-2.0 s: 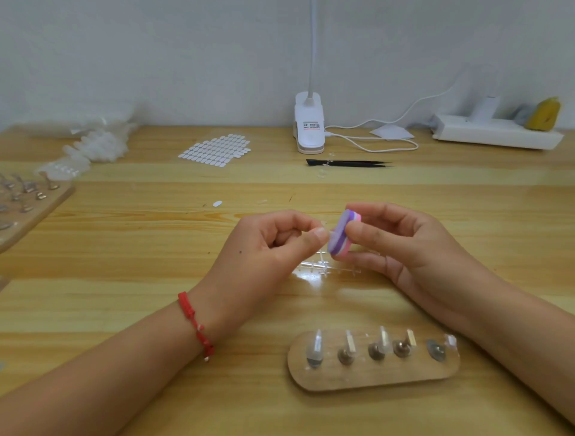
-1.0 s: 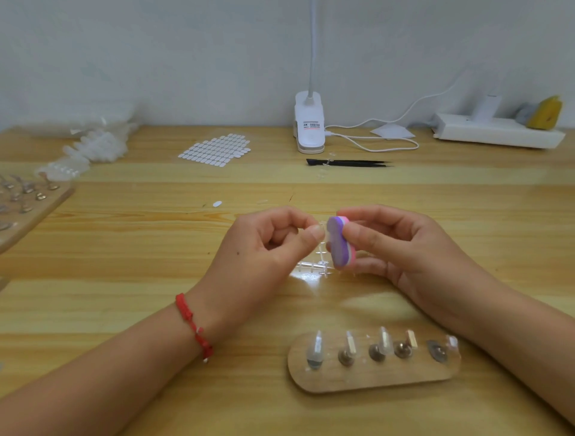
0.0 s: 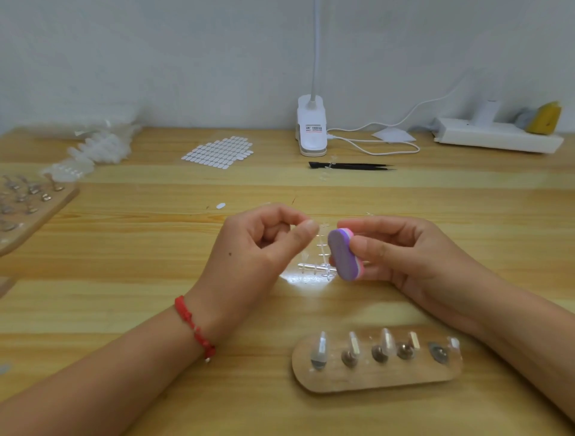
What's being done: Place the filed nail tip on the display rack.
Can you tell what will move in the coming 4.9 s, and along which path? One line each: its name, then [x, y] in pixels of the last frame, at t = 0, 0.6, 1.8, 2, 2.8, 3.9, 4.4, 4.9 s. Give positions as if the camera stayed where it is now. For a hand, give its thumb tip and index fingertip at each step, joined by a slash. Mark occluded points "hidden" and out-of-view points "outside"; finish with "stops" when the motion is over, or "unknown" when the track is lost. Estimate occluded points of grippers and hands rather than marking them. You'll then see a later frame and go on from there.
clear nail tip: [319, 225] [333, 234] [338, 235] [336, 235] [318, 220] [320, 221] [340, 231] [326, 225]
left hand: [320, 226]/[315, 241] [335, 229]/[325, 242] [338, 233]/[325, 247] [334, 233]/[323, 247] [321, 218]/[307, 234] [322, 216]/[311, 234] [338, 228]/[324, 242] [329, 223]/[312, 237]
right hand: [351, 253]/[335, 227] [349, 252]/[333, 232] [357, 241]/[338, 227] [355, 240]/[337, 225] [357, 237]/[339, 224] [354, 241]/[337, 226] [360, 237]/[336, 222] [358, 243]/[340, 222]

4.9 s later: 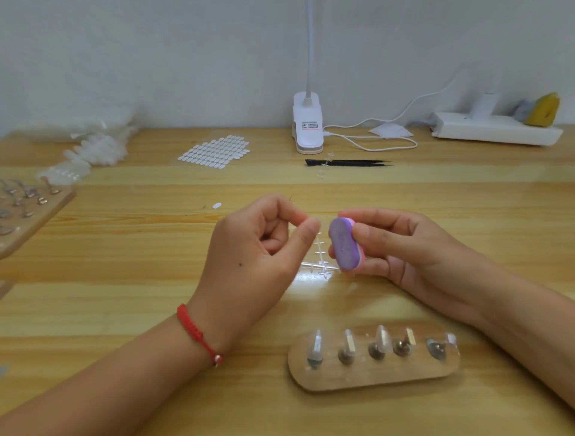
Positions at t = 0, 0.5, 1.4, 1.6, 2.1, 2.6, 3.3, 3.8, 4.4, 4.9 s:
purple and pink nail buffer: [345, 244] [346, 242] [346, 240] [345, 244] [343, 232] [346, 226] [340, 234] [338, 236] stops
clear nail tip: [320, 223] [336, 227] [318, 221] [320, 223] [330, 232] [331, 231] [327, 228] [326, 228] [322, 235] [328, 229]
left hand: [324, 220]/[307, 235] [336, 225]/[319, 240] [321, 221]/[306, 236] [321, 220]/[307, 234] [329, 226]/[327, 236] [331, 227]/[331, 235] [328, 223]/[329, 230] [325, 222]/[327, 229] [319, 228]/[319, 248] [329, 221]/[326, 236]
right hand: [352, 240]/[334, 220] [349, 235]/[331, 221] [349, 238]/[335, 218] [353, 234]/[334, 221] [352, 233]/[335, 205] [356, 228]/[341, 199] [353, 245]/[343, 216] [348, 251]/[342, 218] [344, 254]/[334, 225] [346, 243]/[330, 217]

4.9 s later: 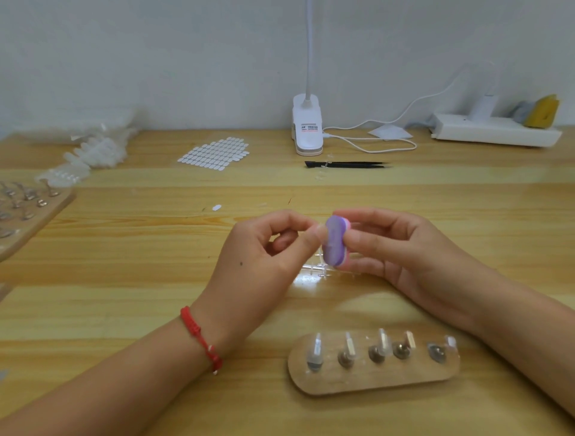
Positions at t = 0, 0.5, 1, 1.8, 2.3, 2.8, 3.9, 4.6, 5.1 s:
purple and pink nail buffer: [337, 241] [337, 233] [332, 237] [380, 245] [385, 238] [390, 261] [400, 243] stops
clear nail tip: [328, 232] [327, 224] [313, 213] [333, 230] [342, 237] [348, 242] [414, 340] stops
left hand: [328, 224]/[326, 239] [328, 222]/[328, 226] [314, 212]/[313, 219] [339, 224]/[338, 226] [348, 246]/[344, 251] [356, 252]/[348, 227] [436, 357]/[418, 330] [440, 368]/[417, 338] [438, 368]/[412, 339]
right hand: [346, 246]/[329, 220] [350, 238]/[333, 217] [346, 246]/[328, 222] [330, 249]/[318, 241] [348, 238]/[338, 244] [341, 238]/[345, 256] [358, 209]/[355, 222] stops

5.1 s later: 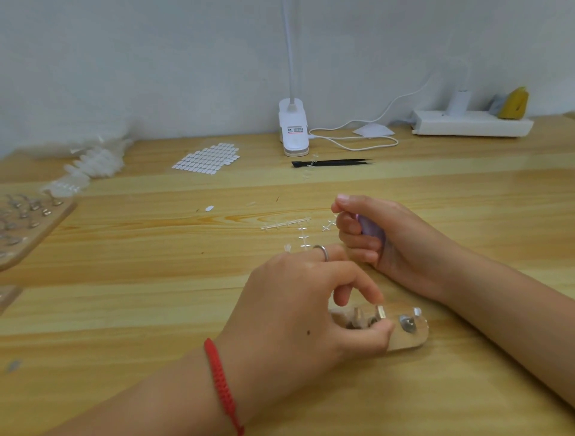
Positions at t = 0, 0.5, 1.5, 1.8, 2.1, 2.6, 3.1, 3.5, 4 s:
purple and pink nail buffer: [371, 228] [371, 227] [361, 233] [362, 218] [362, 215] [365, 231] [361, 217] [355, 229] [317, 233]
clear nail tip: [287, 247] [295, 242] [316, 227] [322, 225] [314, 221] [316, 220] [301, 219] [309, 230] [306, 218]
clear plastic nail tip sprue: [308, 258] [308, 258] [358, 228] [347, 255] [340, 251] [339, 255] [329, 229] [303, 266] [303, 266]
left hand: [402, 332]/[382, 310] [293, 247]/[295, 227] [316, 222]/[314, 220] [327, 233]/[323, 219] [317, 225]/[317, 226] [316, 225]/[319, 230] [312, 218]/[294, 231] [319, 233]/[307, 240] [303, 217]/[307, 221]
right hand: [336, 201]/[331, 212] [337, 200]/[334, 210] [331, 193]/[316, 227] [322, 232]/[319, 221] [325, 225]/[320, 215] [330, 223]/[329, 231] [321, 224]/[335, 228] [353, 219]/[309, 211] [325, 224]/[297, 207]

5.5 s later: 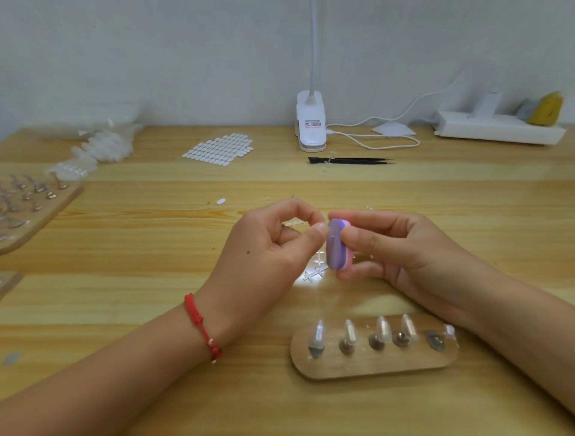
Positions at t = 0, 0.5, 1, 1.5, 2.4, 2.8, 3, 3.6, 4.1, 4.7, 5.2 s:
purple and pink nail buffer: [339, 245] [348, 229] [345, 237] [345, 238] [346, 226] [337, 236] [334, 245] [350, 221] [347, 227] [333, 252] [370, 204]
clear nail tip: [329, 231] [328, 230] [336, 241] [334, 236] [331, 224] [329, 224] [328, 222] [332, 230] [331, 228] [328, 226] [330, 245]
left hand: [326, 228]/[324, 241] [326, 227]/[324, 242] [334, 233]/[331, 249] [327, 226]/[325, 242] [327, 220]/[328, 231] [328, 221]/[327, 233] [326, 221]/[325, 234] [330, 225]/[328, 238] [327, 224]/[327, 237] [324, 221]/[322, 237] [340, 243]/[326, 256]
right hand: [350, 234]/[324, 218] [358, 225]/[329, 215] [354, 231]/[327, 218] [353, 231]/[329, 220] [353, 231]/[346, 209] [346, 237]/[340, 215] [345, 243]/[336, 221] [357, 227]/[346, 209] [352, 233]/[343, 213] [334, 261]/[335, 239] [379, 196]/[378, 185]

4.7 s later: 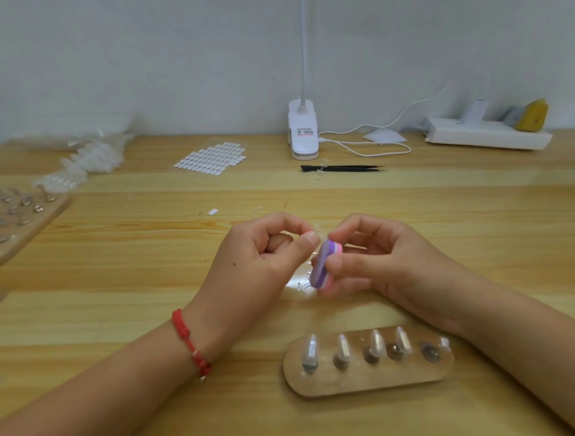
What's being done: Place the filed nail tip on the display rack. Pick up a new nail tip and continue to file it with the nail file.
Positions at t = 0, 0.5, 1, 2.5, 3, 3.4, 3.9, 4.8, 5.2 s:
purple and pink nail buffer: [325, 264] [362, 214] [398, 238] [563, 331] [549, 334] [547, 335] [548, 339] [374, 269] [374, 269]
clear nail tip: [402, 338] [402, 338] [402, 338] [402, 338] [402, 338] [402, 338] [402, 338] [402, 338] outside
clear nail tip: [320, 237] [322, 257] [331, 231] [452, 344] [451, 344] [453, 347] [451, 349] [446, 360] outside
oval wooden nail display rack: [368, 363] [368, 363] [368, 363] [368, 363] [368, 363] [368, 363] [368, 363] [366, 376] outside
left hand: [316, 232]/[314, 248] [332, 255]/[319, 268] [330, 236]/[340, 234] [354, 256]/[343, 280] [355, 255]/[344, 280] [354, 256]/[342, 280] [353, 256]/[345, 280] [353, 260]/[338, 285] [452, 282]/[413, 290]
right hand: [327, 274]/[328, 250] [370, 206]/[370, 194] [333, 235]/[334, 226] [474, 393]/[438, 351] [461, 391]/[435, 350] [465, 395]/[433, 353] [465, 402]/[424, 344] [444, 416]/[414, 301] outside

